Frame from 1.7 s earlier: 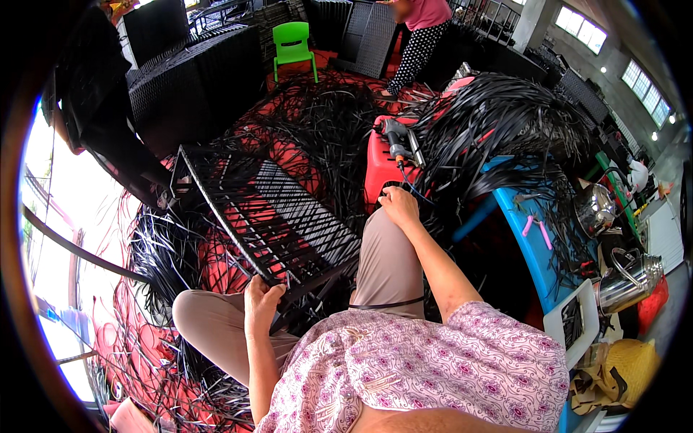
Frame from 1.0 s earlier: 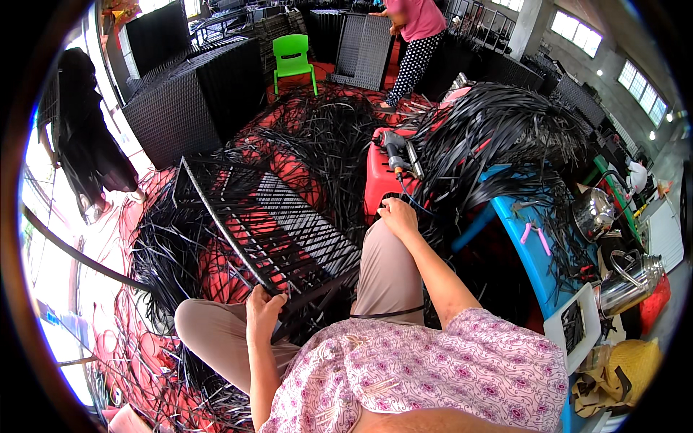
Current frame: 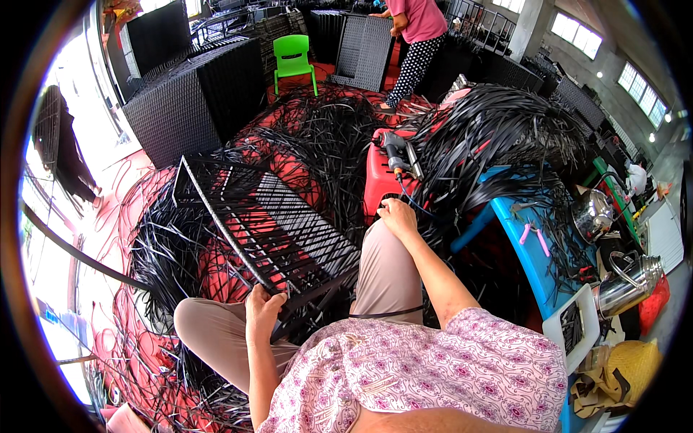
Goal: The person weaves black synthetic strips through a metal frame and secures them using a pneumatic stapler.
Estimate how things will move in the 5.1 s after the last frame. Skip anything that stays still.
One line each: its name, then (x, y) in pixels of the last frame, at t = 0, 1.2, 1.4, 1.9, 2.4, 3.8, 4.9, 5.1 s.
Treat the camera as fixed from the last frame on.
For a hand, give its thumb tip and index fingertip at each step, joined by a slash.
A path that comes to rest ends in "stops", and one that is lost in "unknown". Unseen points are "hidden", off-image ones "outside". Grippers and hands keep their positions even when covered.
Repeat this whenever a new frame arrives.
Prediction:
right hand: (381, 210)/(385, 204) (380, 210)/(384, 204) (380, 210)/(385, 204) (380, 210)/(384, 204) (381, 210)/(385, 203) (383, 207)/(387, 201) (378, 97)/(379, 73) (369, 91)/(365, 66)

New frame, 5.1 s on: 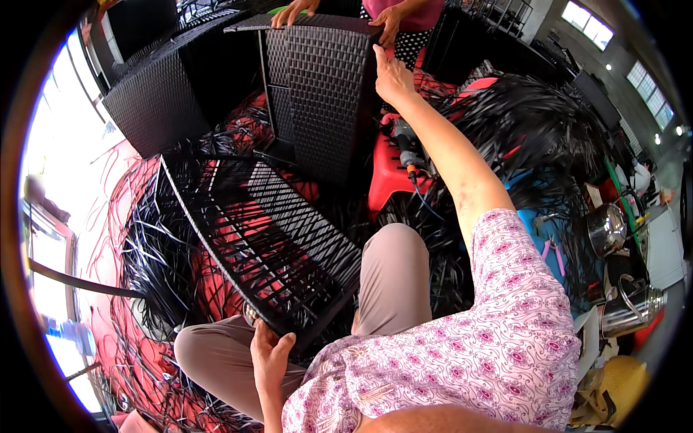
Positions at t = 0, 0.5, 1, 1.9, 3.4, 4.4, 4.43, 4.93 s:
partly woven metal frame: (269, 240) (262, 235) (261, 235) (258, 234) (257, 234) (257, 235) (257, 234) (254, 227)
left hand: (290, 336)/(282, 321) (293, 334)/(282, 328) (294, 336)/(282, 327) (294, 335)/(281, 326) (294, 337)/(281, 324) (295, 337)/(282, 323) (295, 337)/(282, 323) (303, 339)/(285, 320)
right hand: (383, 74)/(380, 45) (350, 79)/(344, 45) (362, 58)/(356, 29) (360, 70)/(349, 45) (357, 80)/(347, 57) (360, 75)/(353, 52) (360, 76)/(353, 52) (307, 67)/(311, 42)

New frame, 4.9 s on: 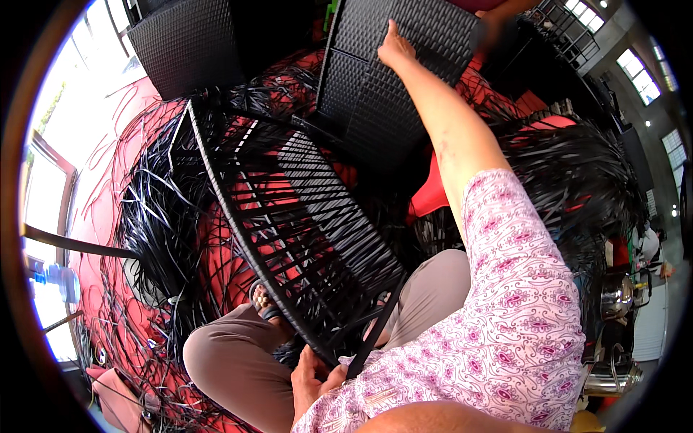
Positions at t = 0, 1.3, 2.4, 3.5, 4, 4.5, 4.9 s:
partly woven metal frame: (298, 227) (299, 224) (331, 292) (317, 272) (314, 237) (306, 218) (306, 218)
left hand: (343, 368)/(323, 343) (347, 368)/(324, 342) (318, 336)/(312, 336) (331, 353)/(321, 347) (335, 359)/(323, 347) (338, 359)/(323, 338) (342, 353)/(325, 331)
right hand: (387, 43)/(398, 17) (403, 48)/(401, 26) (421, 314)/(428, 303) (479, 243)/(486, 228) (453, 49)/(461, 22) (452, 30)/(458, 5) (448, 39)/(450, 15)

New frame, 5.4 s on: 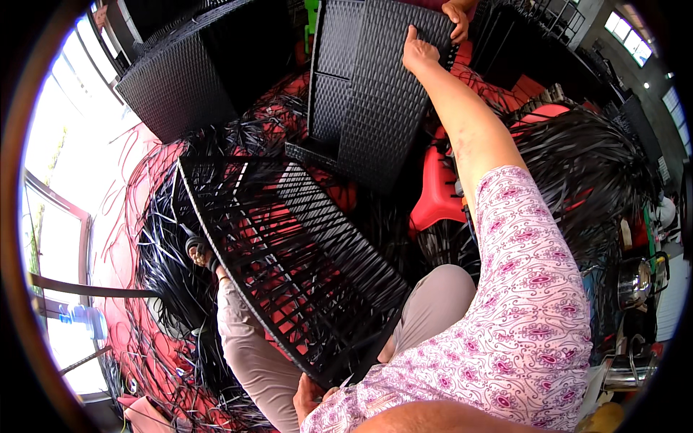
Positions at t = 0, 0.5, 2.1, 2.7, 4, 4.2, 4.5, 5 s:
partly woven metal frame: (295, 255) (296, 263) (302, 278) (340, 357) (319, 363) (319, 362) (319, 356) (317, 353)
grey pneumatic stapler: (458, 184) hidden (465, 161) (477, 314) (397, 372) (397, 371) stops
left hand: (340, 371)/(324, 351) (337, 383)/(320, 362) (338, 391)/(317, 366) (338, 390)/(324, 368) (339, 396)/(316, 365) (339, 395)/(315, 363) (334, 389)/(313, 358) (340, 390)/(324, 375)
right hand: (412, 47)/(416, 23) (403, 84)/(399, 68) (459, 170)/(469, 149) (465, 297)/(467, 290) (419, 381)/(400, 366) (420, 377)/(408, 368) (419, 375)/(409, 365) (415, 368)/(397, 355)

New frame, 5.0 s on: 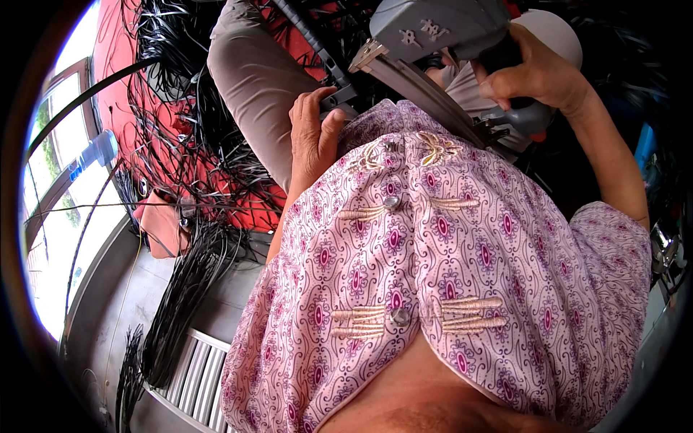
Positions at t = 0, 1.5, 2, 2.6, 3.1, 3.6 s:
partly woven metal frame: (325, 49) outside outside outside outside outside
left hand: (346, 112)/(328, 90) (343, 80)/(332, 70) (347, 79)/(336, 67) (353, 76)/(344, 67) stops

